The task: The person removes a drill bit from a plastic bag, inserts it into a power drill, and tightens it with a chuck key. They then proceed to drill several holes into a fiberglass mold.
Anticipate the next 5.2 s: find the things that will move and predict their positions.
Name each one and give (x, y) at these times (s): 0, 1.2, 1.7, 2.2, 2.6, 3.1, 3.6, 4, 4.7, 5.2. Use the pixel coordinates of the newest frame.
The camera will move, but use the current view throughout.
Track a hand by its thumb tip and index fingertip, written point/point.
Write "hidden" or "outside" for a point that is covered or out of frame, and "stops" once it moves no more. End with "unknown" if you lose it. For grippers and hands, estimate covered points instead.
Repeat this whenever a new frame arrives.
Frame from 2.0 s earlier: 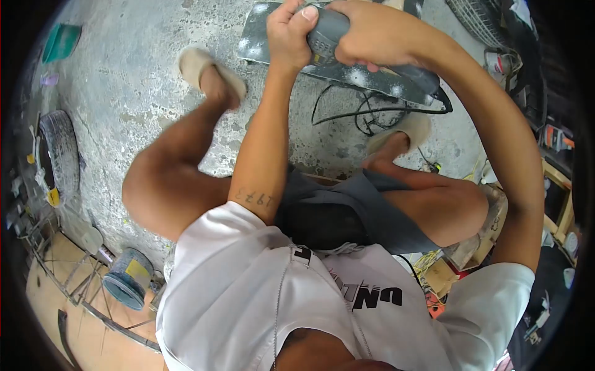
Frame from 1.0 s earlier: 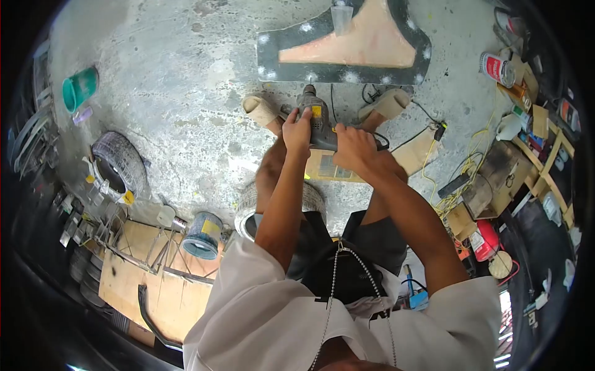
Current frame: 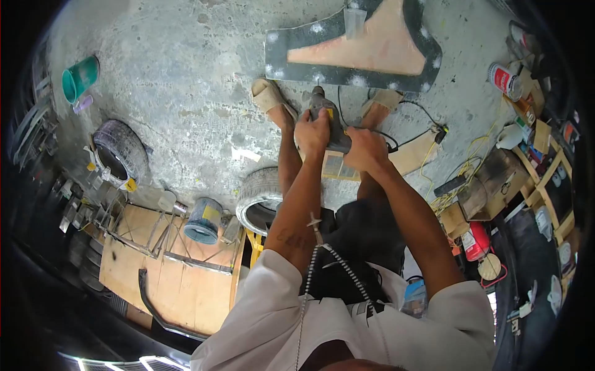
gray corded power drill: (327, 117) (320, 114) (321, 113) (325, 112) (327, 110) (327, 109) (325, 98) (344, 121) (417, 121) (418, 116)
left hand: (323, 110)/(305, 113) (315, 107)/(299, 111) (317, 105)/(301, 109) (320, 105)/(303, 109) (324, 101)/(308, 105) (321, 101)/(304, 105) (318, 92)/(306, 98) (345, 115)/(331, 111) (425, 129)/(416, 119) (427, 126)/(420, 119)
right hand: (349, 155)/(350, 136) (339, 152)/(341, 137) (342, 150)/(342, 136) (345, 148)/(344, 132) (348, 147)/(347, 133) (345, 147)/(346, 130) (343, 130)/(342, 114) (361, 165)/(364, 141) (422, 165)/(425, 151) (420, 161)/(423, 153)

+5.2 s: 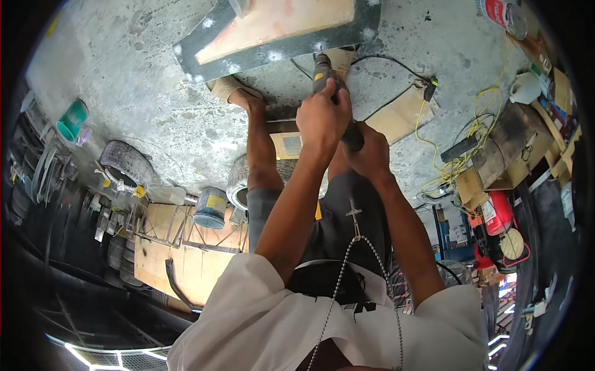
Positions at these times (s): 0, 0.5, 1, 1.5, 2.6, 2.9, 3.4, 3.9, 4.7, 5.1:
gray corded power drill: (328, 82) (326, 66) (319, 62) (332, 61) (325, 58) (326, 58) (327, 57) (328, 55) (393, 58) (401, 65)
left hand: (340, 93)/(331, 84) (345, 82)/(336, 82) (339, 77)/(327, 74) (355, 77)/(343, 72) (347, 77)/(337, 75) (347, 76)/(337, 74) (349, 76)/(340, 74) (350, 74)/(341, 72) (417, 87)/(385, 54) (422, 91)/(393, 61)
right hand: (346, 141)/(352, 129) (346, 136)/(351, 121) (337, 125)/(350, 117) (351, 125)/(362, 118) (335, 126)/(345, 121) (335, 126)/(347, 119) (340, 126)/(350, 119) (340, 124)/(350, 117) (399, 126)/(409, 105) (405, 121)/(416, 101)

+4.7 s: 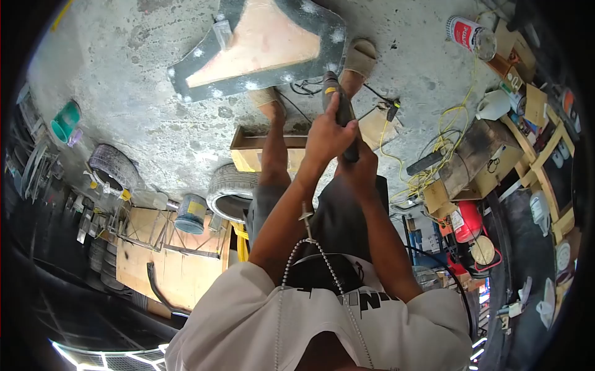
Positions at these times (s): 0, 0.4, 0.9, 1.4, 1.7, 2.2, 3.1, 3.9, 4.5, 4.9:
gray corded power drill: (337, 99) (347, 102) (348, 89) (350, 86) (347, 86) (343, 86) (343, 87) (344, 88) (346, 95) (364, 66)
left hand: (352, 123)/(331, 96) (362, 123)/(341, 98) (364, 100)/(358, 105) (366, 109)/(360, 94) (364, 115)/(356, 93) (360, 114)/(349, 89) (361, 113)/(351, 90) (362, 113)/(350, 90) (358, 111)/(348, 87) (385, 97)/(371, 67)
right hand: (339, 152)/(349, 135) (348, 146)/(359, 130) (344, 134)/(353, 125) (349, 135)/(355, 131) (340, 138)/(348, 135) (333, 139)/(343, 135) (334, 137)/(343, 134) (335, 136)/(344, 132) (336, 140)/(344, 132) (362, 125)/(368, 111)

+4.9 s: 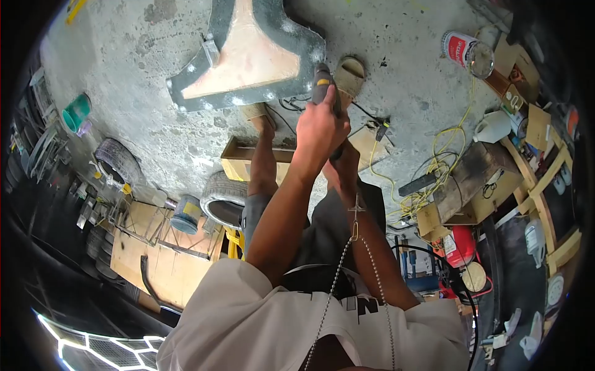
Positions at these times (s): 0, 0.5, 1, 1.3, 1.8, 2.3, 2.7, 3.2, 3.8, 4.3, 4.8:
gray corded power drill: (324, 87) (324, 85) (317, 85) (317, 73) (317, 69) (316, 61) (312, 61) (308, 62) (314, 64) (313, 62) (307, 60)
left hand: (342, 119)/(330, 88) (340, 109)/(329, 83) (335, 107)/(326, 86) (341, 97)/(338, 89) (346, 89)/(345, 78) (341, 77)/(338, 70) (333, 75)/(331, 65) (328, 76)/(327, 66) (330, 76)/(327, 66) (332, 74)/(329, 65) (331, 79)/(328, 70)
right hand: (320, 147)/(328, 133) (324, 139)/(333, 121) (314, 137)/(329, 123) (319, 125)/(328, 117) (334, 123)/(342, 114) (326, 116)/(334, 109) (323, 118)/(329, 108) (322, 116)/(330, 107) (330, 121)/(338, 114) (329, 119)/(336, 113) (320, 112)/(329, 99)

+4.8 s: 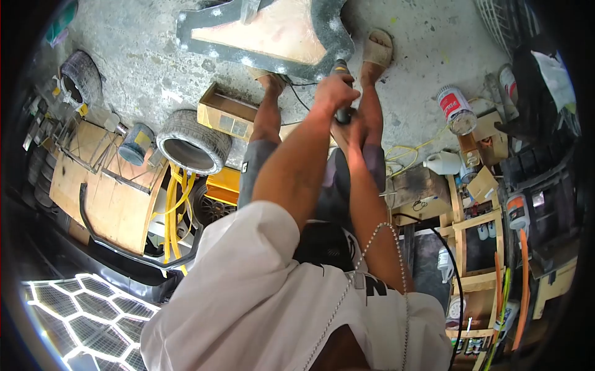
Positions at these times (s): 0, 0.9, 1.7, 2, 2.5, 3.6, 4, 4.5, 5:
gray corded power drill: (341, 72) (339, 47) (337, 41) (332, 37) (338, 36) (339, 37) (339, 33) (341, 34) (333, 31)
left hand: (353, 100)/(353, 88) (359, 72)/(355, 60) (355, 61)/(353, 52) (353, 53)/(350, 44) (363, 54)/(358, 46) (362, 55)/(358, 46) (364, 51)/(359, 44) (365, 51)/(359, 43) (354, 47)/(348, 38)
right hand: (332, 119)/(342, 111) (333, 100)/(347, 85) (341, 94)/(350, 90) (335, 90)/(346, 85) (336, 93)/(344, 86) (340, 91)/(347, 88) (339, 88)/(347, 86) (347, 82)/(347, 80) (337, 84)/(346, 80)

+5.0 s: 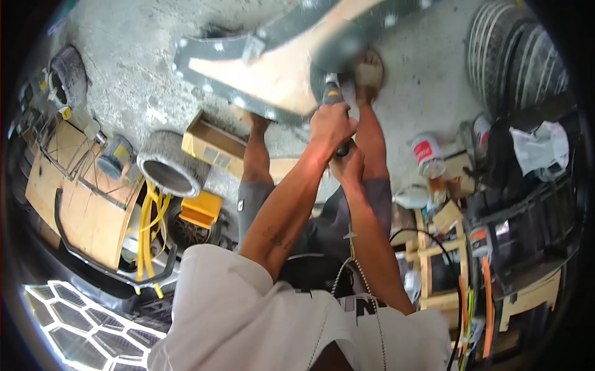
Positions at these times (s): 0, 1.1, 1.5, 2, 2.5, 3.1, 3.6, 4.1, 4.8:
gray corded power drill: (333, 96) (369, 78) (369, 75) (370, 76) (375, 74) (367, 68) (363, 69) (365, 66) (366, 64)
left hand: (351, 120)/(346, 108) (389, 109)/(383, 93) (386, 109)/(381, 92) (388, 110)/(382, 93) (397, 107)/(392, 92) (391, 97)/(382, 83) (384, 94)/(376, 83) stops
right hand: (329, 147)/(336, 141) (385, 110)/(368, 101) (389, 99)/(379, 86) (383, 102)/(372, 95) (372, 120)/(368, 112) (346, 125)/(355, 115) (347, 126)/(355, 117) (353, 121)/(361, 114) (353, 120)/(362, 115)

